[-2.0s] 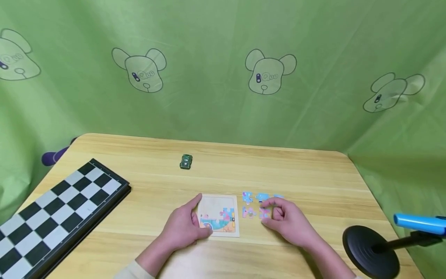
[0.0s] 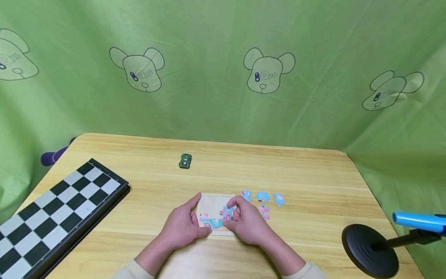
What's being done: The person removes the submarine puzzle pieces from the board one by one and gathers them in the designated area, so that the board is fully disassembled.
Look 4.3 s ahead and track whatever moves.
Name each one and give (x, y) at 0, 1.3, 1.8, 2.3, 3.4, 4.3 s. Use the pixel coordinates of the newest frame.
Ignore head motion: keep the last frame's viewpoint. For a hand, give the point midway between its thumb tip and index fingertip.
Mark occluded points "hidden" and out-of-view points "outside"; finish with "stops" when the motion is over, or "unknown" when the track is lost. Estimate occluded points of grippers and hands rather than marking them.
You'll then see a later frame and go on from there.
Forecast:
blue and pink puzzle piece: (227, 212) (225, 215) (247, 212) (271, 213) (278, 215) (279, 215)
right hand: (236, 213) (241, 214) (261, 214) (285, 214) (291, 214) (240, 212)

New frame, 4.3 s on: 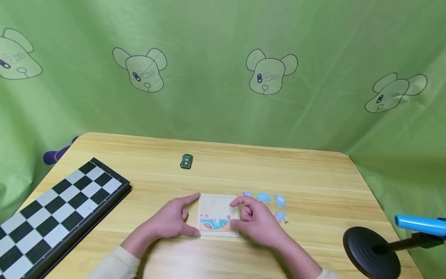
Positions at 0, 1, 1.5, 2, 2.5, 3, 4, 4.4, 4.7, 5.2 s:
teal and orange striped corner puzzle piece: (206, 225) (206, 224) (205, 224) (205, 225) (205, 224) (205, 224) (204, 223) (205, 223) (212, 223) (238, 227)
right hand: (241, 214) (219, 221) (219, 221) (219, 221) (219, 220) (218, 222) (217, 223) (218, 222) (226, 223) (250, 228)

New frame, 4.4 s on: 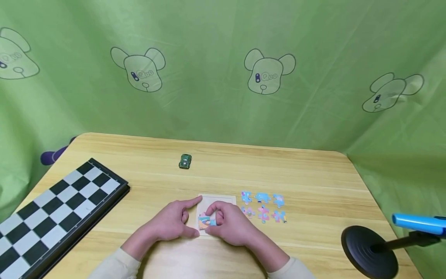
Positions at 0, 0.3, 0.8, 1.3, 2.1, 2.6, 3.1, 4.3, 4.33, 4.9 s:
teal and orange striped corner puzzle piece: (204, 222) (211, 223) (237, 227) (246, 231) hidden hidden hidden hidden hidden (245, 233)
teal edge puzzle piece: (213, 223) (213, 223) (213, 223) (213, 223) (216, 224) (217, 224) (217, 224) (219, 226) (221, 226) (247, 228)
right hand: (217, 222) (225, 222) (249, 228) (258, 231) (234, 223) (231, 224) (232, 224) (234, 228) (236, 227) (261, 228)

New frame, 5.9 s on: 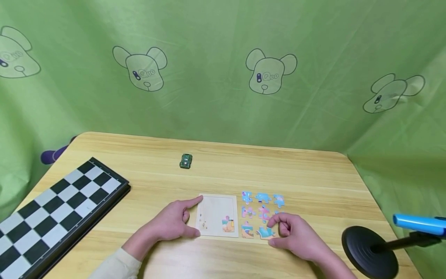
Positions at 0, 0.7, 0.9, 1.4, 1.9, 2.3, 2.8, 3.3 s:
orange corner puzzle piece: (228, 226) (228, 225) (227, 224) (226, 221) (231, 222) (248, 225) (274, 232) (284, 234)
right hand: (279, 233) (242, 225) (240, 222) (239, 221) (242, 223) (259, 225) (285, 230) (295, 233)

